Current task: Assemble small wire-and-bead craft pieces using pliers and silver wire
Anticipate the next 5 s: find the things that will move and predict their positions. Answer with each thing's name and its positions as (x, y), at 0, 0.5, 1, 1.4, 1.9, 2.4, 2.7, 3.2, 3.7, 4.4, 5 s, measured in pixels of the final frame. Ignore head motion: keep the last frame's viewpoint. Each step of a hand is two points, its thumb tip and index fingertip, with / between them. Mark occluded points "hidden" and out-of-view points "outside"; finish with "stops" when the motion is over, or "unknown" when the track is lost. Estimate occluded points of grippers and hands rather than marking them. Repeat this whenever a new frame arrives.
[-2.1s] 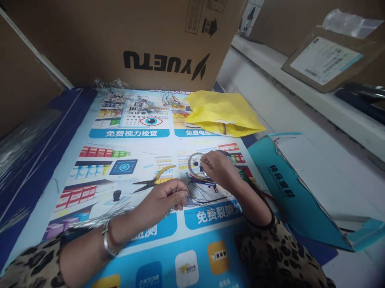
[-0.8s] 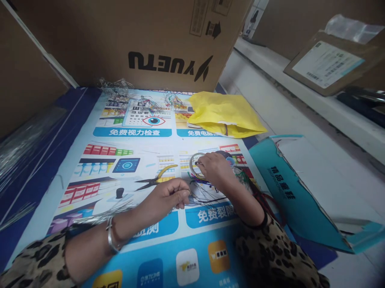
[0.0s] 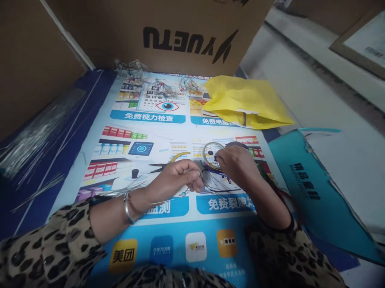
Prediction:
beaded silver wire: (188, 188) (189, 189) (184, 193) (185, 194) (185, 193) (200, 175) (185, 189) (189, 191) (187, 190) (188, 199) (190, 198)
small silver bead: hidden (208, 152) (202, 167) (202, 168) (202, 170) hidden hidden hidden hidden hidden hidden
right hand: (220, 155)/(220, 161) (217, 153)/(211, 153) (206, 165)/(201, 162) (205, 167)/(200, 163) (205, 172)/(205, 170) (203, 180)/(206, 178) (217, 158)/(215, 161) (209, 153)/(205, 154) (211, 153)/(209, 156) (209, 164)/(206, 168) (209, 161)/(207, 169)

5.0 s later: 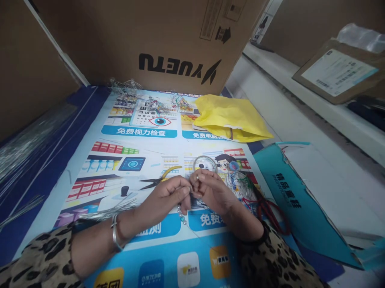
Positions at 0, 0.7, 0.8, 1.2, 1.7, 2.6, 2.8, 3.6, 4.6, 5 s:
yellow-handled pliers: (161, 178) (161, 178) (161, 178) (161, 178) (161, 178) (161, 178) (161, 178) (161, 178) (165, 175) (178, 171)
beaded silver wire: (182, 215) (183, 216) (183, 215) (183, 216) (183, 217) (192, 200) (192, 198) (130, 243) (76, 210) (110, 189)
left hand: (190, 188)/(191, 196) (190, 188)/(191, 196) (190, 187)/(191, 195) (190, 186)/(190, 195) (190, 186)/(188, 196) (190, 186)/(193, 190) (191, 190)/(190, 191) (149, 175)/(143, 173) (104, 135)/(114, 136) (136, 151)/(140, 150)
right hand: (199, 176)/(197, 184) (198, 176)/(198, 183) (198, 176)/(198, 182) (199, 175)/(198, 181) (198, 178)/(197, 182) (197, 184)/(197, 189) (194, 186)/(196, 194) (250, 208)/(248, 215) (166, 181)/(169, 174) (171, 175)/(175, 171)

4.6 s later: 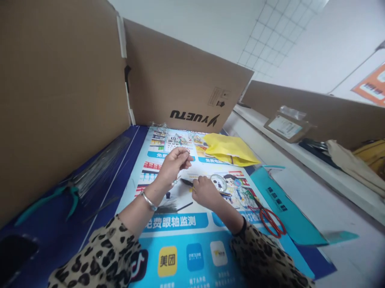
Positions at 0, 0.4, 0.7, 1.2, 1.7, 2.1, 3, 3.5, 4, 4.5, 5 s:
yellow-handled pliers: (193, 186) (205, 180) (210, 183) (208, 195) (209, 194) (209, 193) (207, 189) (204, 191) (213, 186) (230, 177) (222, 181)
beaded silver wire: (171, 188) (178, 183) (183, 189) (189, 190) (190, 189) (191, 191) (196, 181) (204, 212) (205, 204) (203, 182) (203, 180)
left hand: (189, 153)/(188, 154) (193, 163)/(191, 163) (199, 172)/(198, 172) (201, 176)/(200, 178) (202, 178)/(201, 179) (202, 177)/(200, 179) (198, 179)/(195, 182) (196, 180)/(194, 182) (195, 177)/(192, 179) (185, 165)/(184, 167) (190, 170)/(190, 170)
right hand: (195, 189)/(195, 185) (202, 182)/(202, 181) (209, 183)/(206, 187) (212, 187)/(205, 199) (213, 187)/(207, 198) (213, 186)/(208, 198) (206, 189)/(208, 197) (202, 191)/(202, 194) (211, 187)/(211, 190) (224, 177)/(223, 179) (218, 180)/(215, 180)

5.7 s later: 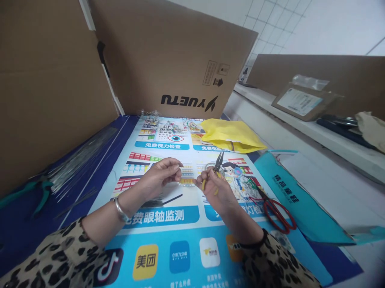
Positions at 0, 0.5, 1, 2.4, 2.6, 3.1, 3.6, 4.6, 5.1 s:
yellow-handled pliers: (215, 170) (206, 177) (189, 180) (188, 187) stops
beaded silver wire: (189, 180) (181, 195) (173, 200) (175, 203) stops
left hand: (180, 167)/(180, 167) (177, 179)/(178, 180) (176, 185)/(174, 186) (178, 192)/(175, 195) (178, 192)/(175, 196) (177, 192)/(174, 195) (179, 192)/(175, 196) (177, 193)/(171, 196) (177, 191)/(177, 196)
right hand: (211, 170)/(211, 171) (199, 184)/(198, 184) (184, 187)/(183, 187) (182, 194)/(183, 196) stops

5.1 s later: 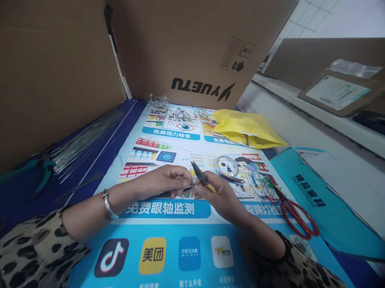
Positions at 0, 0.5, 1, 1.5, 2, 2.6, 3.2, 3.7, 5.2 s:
yellow-handled pliers: (204, 181) (209, 177) (208, 182) (205, 181) (209, 176) (207, 180) (205, 183) (205, 185) (205, 190)
beaded silver wire: (189, 194) (191, 194) (192, 197) (187, 197) (193, 188) (190, 191) (185, 203) (185, 205) (179, 212)
left hand: (191, 182)/(190, 188) (191, 185)/(189, 191) (193, 193)/(187, 199) (192, 184)/(188, 189) (186, 168)/(184, 173) (189, 176)/(183, 180) (189, 185)/(184, 186) (188, 186)/(188, 188) (188, 193)/(180, 194)
right hand: (195, 188)/(197, 187) (202, 186)/(201, 184) (203, 191)/(200, 191) (199, 189)/(198, 188) (206, 179)/(204, 172) (204, 182)/(201, 175) (206, 183)/(201, 180) (207, 184)/(204, 185) (206, 187)/(205, 188)

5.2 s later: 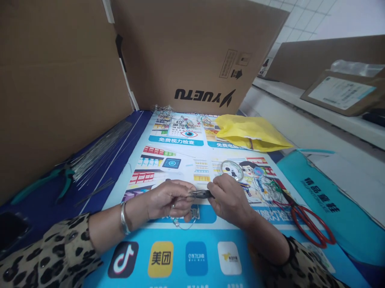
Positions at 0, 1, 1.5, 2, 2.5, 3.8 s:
yellow-handled pliers: (209, 194) (211, 191) (211, 186) (209, 188) stops
beaded silver wire: (184, 216) (178, 205) (187, 194) (191, 199) (196, 201) (192, 197)
left hand: (192, 198)/(185, 199) (195, 191)/(188, 197) (193, 182)/(189, 188) (186, 185)/(186, 191) (187, 184)/(187, 191) (184, 181)/(185, 187)

